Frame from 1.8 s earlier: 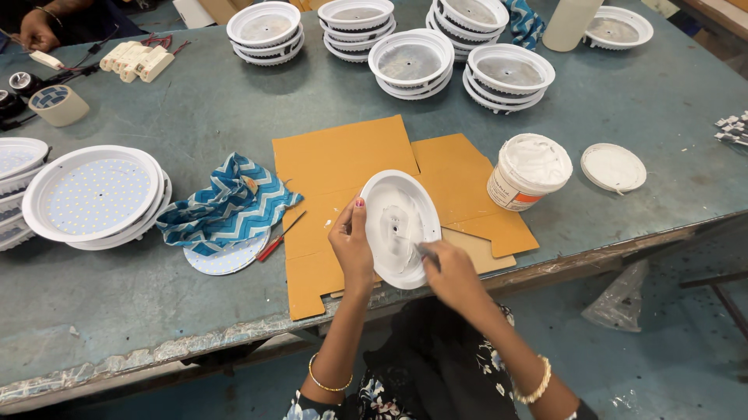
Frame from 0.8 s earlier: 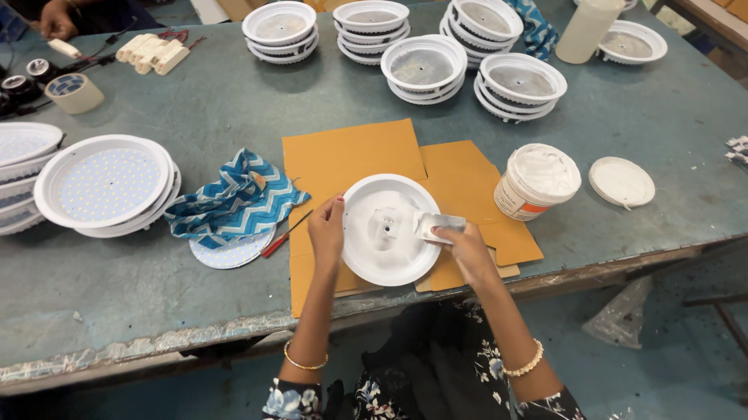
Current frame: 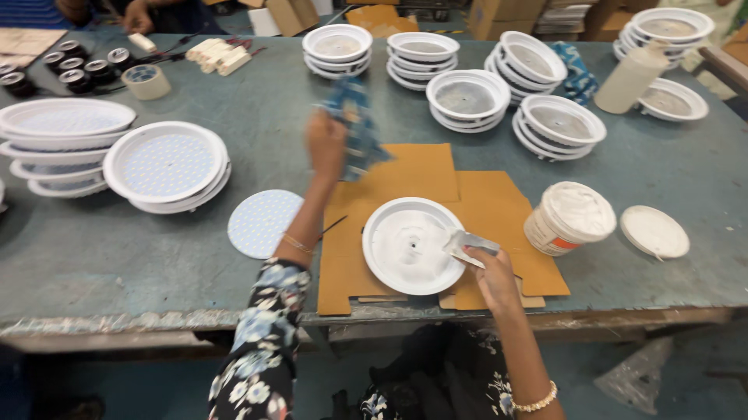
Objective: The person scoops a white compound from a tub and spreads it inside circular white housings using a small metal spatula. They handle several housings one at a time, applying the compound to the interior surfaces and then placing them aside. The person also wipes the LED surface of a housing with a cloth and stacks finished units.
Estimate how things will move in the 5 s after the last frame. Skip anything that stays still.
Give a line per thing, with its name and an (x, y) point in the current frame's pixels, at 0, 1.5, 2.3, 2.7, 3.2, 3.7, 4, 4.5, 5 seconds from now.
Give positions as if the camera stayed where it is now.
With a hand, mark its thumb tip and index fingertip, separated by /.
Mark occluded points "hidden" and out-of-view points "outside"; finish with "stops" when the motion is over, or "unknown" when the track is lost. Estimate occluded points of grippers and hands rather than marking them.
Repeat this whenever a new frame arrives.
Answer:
small metal spatula: (470, 246) (586, 201) (589, 192) (589, 187) (492, 227) (548, 228) (548, 232) (522, 274) (518, 247)
blue zigzag cloth: (353, 128) (384, 174) stops
round LED board: (268, 223) (275, 215) (418, 227) (515, 236) (524, 240) (542, 255) (542, 265) (536, 263) (531, 271)
left hand: (336, 125)/(333, 128) (303, 213)/(244, 192) (331, 222)/(370, 201) (434, 212)/(476, 202) (450, 220)/(487, 213) (480, 237)/(507, 234) (498, 250)/(508, 236) (486, 231)/(510, 239) (471, 229)/(514, 240)
right hand: (469, 248)/(470, 236) (591, 211)/(588, 202) (584, 200)/(594, 181) (584, 191)/(591, 178) (493, 250)/(489, 221) (548, 226)/(547, 221) (541, 232)/(543, 225) (523, 281)/(515, 259) (538, 259)/(523, 240)

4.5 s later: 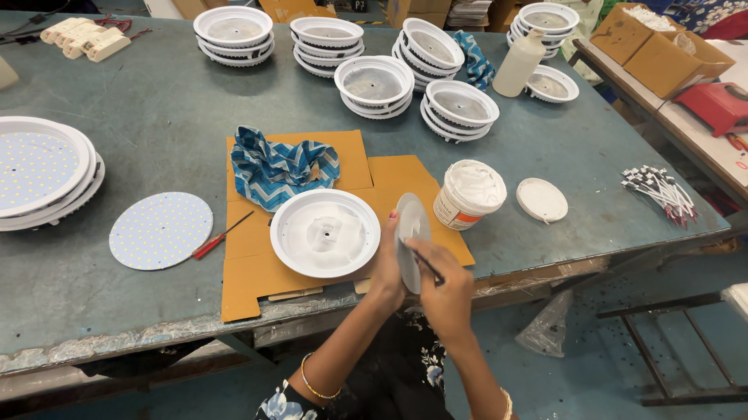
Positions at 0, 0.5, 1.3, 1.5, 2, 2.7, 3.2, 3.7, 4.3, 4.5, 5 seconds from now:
small metal spatula: (421, 254) (421, 229) (418, 256) (412, 265) (413, 235) (405, 254) (403, 226) (380, 271) (378, 282) (401, 237) (413, 244)
round LED board: (413, 243) (408, 250) (390, 237) (384, 238) (382, 238) (374, 233) (378, 232) (374, 232) (371, 239) (375, 245) (372, 250)
left hand: (390, 217)/(416, 223) (376, 217)/(417, 223) (367, 227)/(388, 217) (371, 234)/(378, 210) (363, 239)/(383, 222) (362, 240)/(368, 203) (365, 237)/(372, 204) (342, 220)/(376, 211) (341, 227)/(373, 220) (341, 233)/(374, 222) (341, 243)/(371, 229)
right hand: (423, 261)/(413, 241) (439, 239)/(424, 223) (415, 259)/(412, 244) (404, 264)/(407, 255) (407, 234)/(408, 226) (398, 253)/(400, 254) (395, 227)/(396, 222) (397, 275)/(380, 255) (391, 284)/(378, 263) (402, 245)/(392, 230) (408, 249)/(401, 237)

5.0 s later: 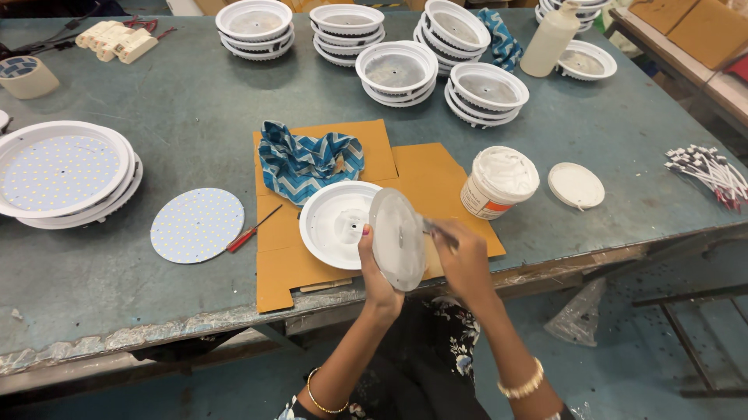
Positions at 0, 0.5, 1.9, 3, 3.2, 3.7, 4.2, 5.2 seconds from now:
small metal spatula: (438, 232) (441, 243) (427, 278) (450, 215) stops
blue zigzag cloth: (309, 162) (309, 162) (309, 162) (309, 162) (309, 162) (321, 163) (324, 167) (328, 155)
round LED board: (396, 239) (394, 241) (394, 247) (358, 229) stops
left hand: (365, 232)/(395, 218) (359, 238)/(389, 222) (349, 224)/(393, 214) (386, 241)/(379, 213) (299, 187)/(358, 181) (293, 145)/(286, 139) (291, 128)/(289, 148) (299, 142)/(286, 127)
right hand: (434, 238)/(426, 226) (432, 246)/(432, 239) (429, 285)/(412, 264) (454, 217)/(451, 215) stops

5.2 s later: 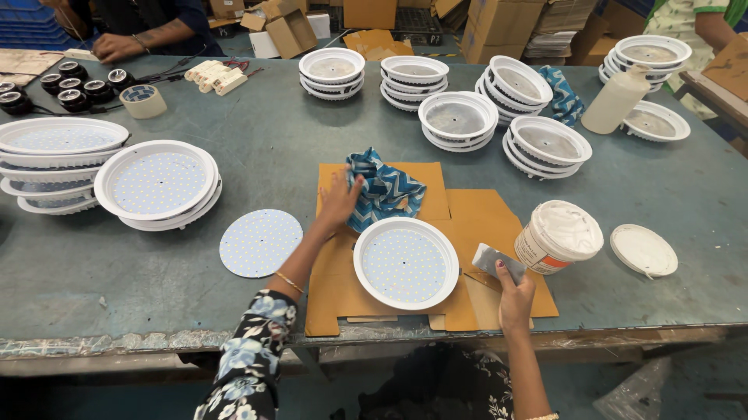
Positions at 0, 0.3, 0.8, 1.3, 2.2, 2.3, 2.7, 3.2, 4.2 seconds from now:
white round lamp housing: (406, 264) (406, 264) (406, 264) (390, 267) (9, 263) (9, 263) hidden hidden hidden
small metal spatula: (497, 262) (496, 262) (497, 265) (504, 263) (503, 261) (501, 264) (487, 268) (478, 268) (605, 220)
round LED board: (406, 264) (406, 264) (406, 264) (392, 267) (11, 264) (11, 264) hidden hidden hidden
white round lamp housing: (457, 115) (457, 115) (457, 115) (457, 115) (457, 115) (457, 115) (457, 115) (453, 111) (409, 276)
left hand: (358, 176)/(348, 161) (358, 185)/(346, 155) (360, 211)/(337, 184) (352, 281)/(349, 264) (103, 254)/(28, 268) (182, 232)/(151, 223) (432, 132)/(412, 143) (435, 116)/(418, 112) (383, 236)/(398, 228)
right hand: (500, 264)/(497, 259) (499, 264)/(497, 259) (502, 266)/(499, 261) (509, 265)/(510, 258) (506, 262)/(510, 256) (504, 265)/(508, 260) (490, 267)/(486, 266) (480, 265)/(475, 265) (597, 229)/(596, 217)

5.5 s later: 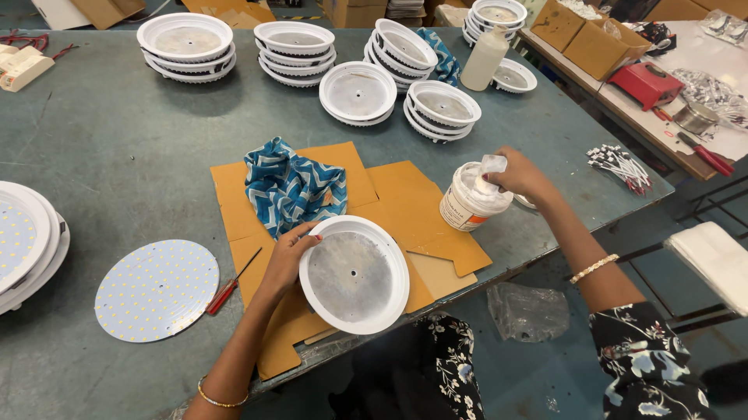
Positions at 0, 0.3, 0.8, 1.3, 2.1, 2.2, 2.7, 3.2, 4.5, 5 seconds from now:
small metal spatula: (491, 170) (493, 167) (511, 164) (373, 245) (400, 238) (392, 232) (353, 265) (404, 283) (398, 247) (409, 241)
white round lamp housing: (354, 274) (354, 273) (359, 270) (367, 275) (374, 273) stops
left hand: (315, 240)/(325, 228) (316, 239)/(325, 227) (319, 236)/(311, 241) (329, 235)/(323, 259) (339, 237)/(333, 261) stops
right hand: (484, 178)/(490, 161) (486, 170)/(500, 156) (509, 162)/(505, 157) (391, 265)/(378, 242) (398, 236)/(402, 242) (389, 232)/(397, 242) (363, 275)/(347, 264) (431, 287)/(400, 279) (402, 252)/(393, 244) (407, 252)/(401, 244)

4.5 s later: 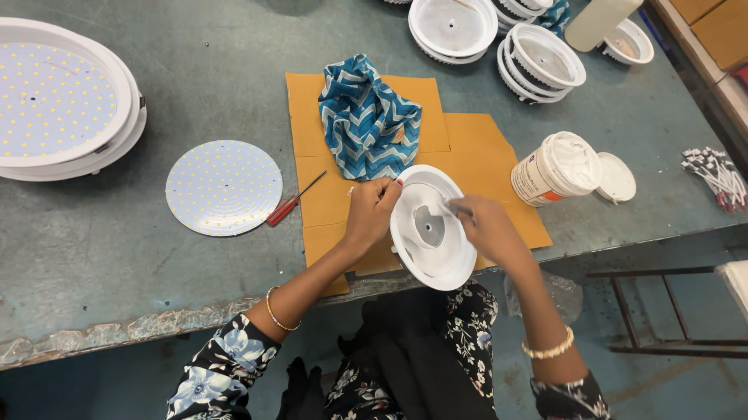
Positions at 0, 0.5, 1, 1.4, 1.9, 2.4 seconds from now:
small metal spatula: (456, 208) (469, 204) (471, 213) (417, 185) (445, 270) (427, 235)
right hand: (459, 213)/(451, 203) (465, 214)/(459, 204) (463, 216)/(472, 220) (417, 195)/(421, 190) (467, 274)/(430, 258) (445, 256)/(421, 237)

